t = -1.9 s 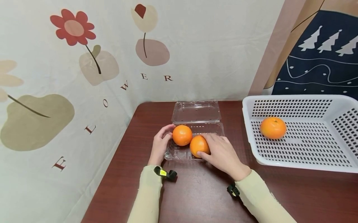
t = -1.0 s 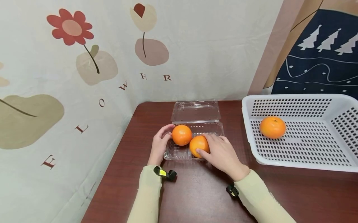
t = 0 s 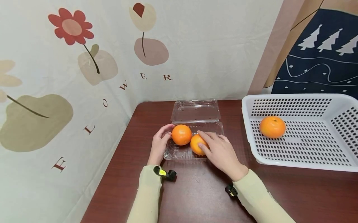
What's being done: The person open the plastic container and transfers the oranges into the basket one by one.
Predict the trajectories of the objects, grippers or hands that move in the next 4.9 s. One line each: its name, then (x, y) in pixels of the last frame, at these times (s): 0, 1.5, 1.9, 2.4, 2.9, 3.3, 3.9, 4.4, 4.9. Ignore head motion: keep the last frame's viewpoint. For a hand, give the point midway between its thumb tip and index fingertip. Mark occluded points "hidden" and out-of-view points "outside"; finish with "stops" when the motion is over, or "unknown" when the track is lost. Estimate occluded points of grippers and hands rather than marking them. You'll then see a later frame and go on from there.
orange: (200, 144) (200, 143) (200, 144) (202, 139) (203, 138) (203, 136) (205, 134) stops
right hand: (194, 139) (194, 143) (194, 143) (195, 137) (195, 136) (196, 134) (197, 132) stops

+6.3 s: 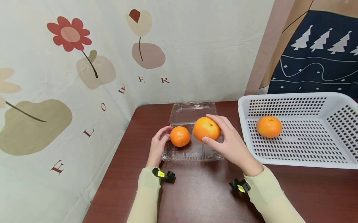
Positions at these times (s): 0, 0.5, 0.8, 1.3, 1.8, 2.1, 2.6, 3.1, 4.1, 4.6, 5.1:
orange: (206, 130) (208, 129) (210, 127) (211, 126) (216, 124) (219, 122) (221, 121) (224, 119) (232, 116) (234, 116) (235, 115)
right hand: (200, 128) (201, 126) (203, 125) (205, 124) (210, 121) (212, 119) (215, 117) (219, 116) (228, 113) (231, 111) (232, 110)

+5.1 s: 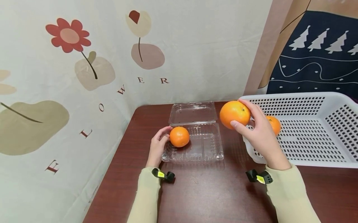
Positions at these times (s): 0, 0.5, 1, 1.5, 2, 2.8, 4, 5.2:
orange: (235, 115) (235, 115) (235, 115) (238, 114) (243, 113) (249, 112) (254, 115) (270, 120)
right hand: (232, 111) (231, 110) (231, 111) (235, 110) (240, 108) (248, 106) (251, 112) (262, 116)

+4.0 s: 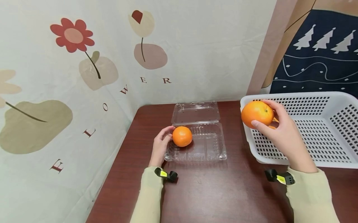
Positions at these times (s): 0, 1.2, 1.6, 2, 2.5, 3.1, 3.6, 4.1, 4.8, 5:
orange: (257, 115) (274, 120) (279, 121) (285, 122) (287, 124) (291, 124) (294, 121) (299, 114) stops
right hand: (254, 112) (265, 116) (269, 120) (275, 120) (276, 124) (280, 126) (283, 122) (288, 114) (289, 110) (289, 109)

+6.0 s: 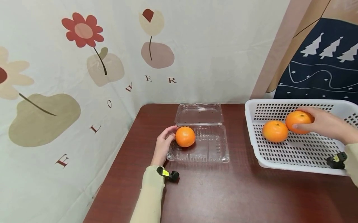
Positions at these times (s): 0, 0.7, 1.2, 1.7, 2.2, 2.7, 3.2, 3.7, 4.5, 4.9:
orange: (300, 122) (299, 125) (299, 127) (299, 129) stops
right hand: (290, 118) (290, 121) (290, 124) (291, 125) (292, 126) (292, 125) (292, 126) (293, 125) (301, 117) (298, 110)

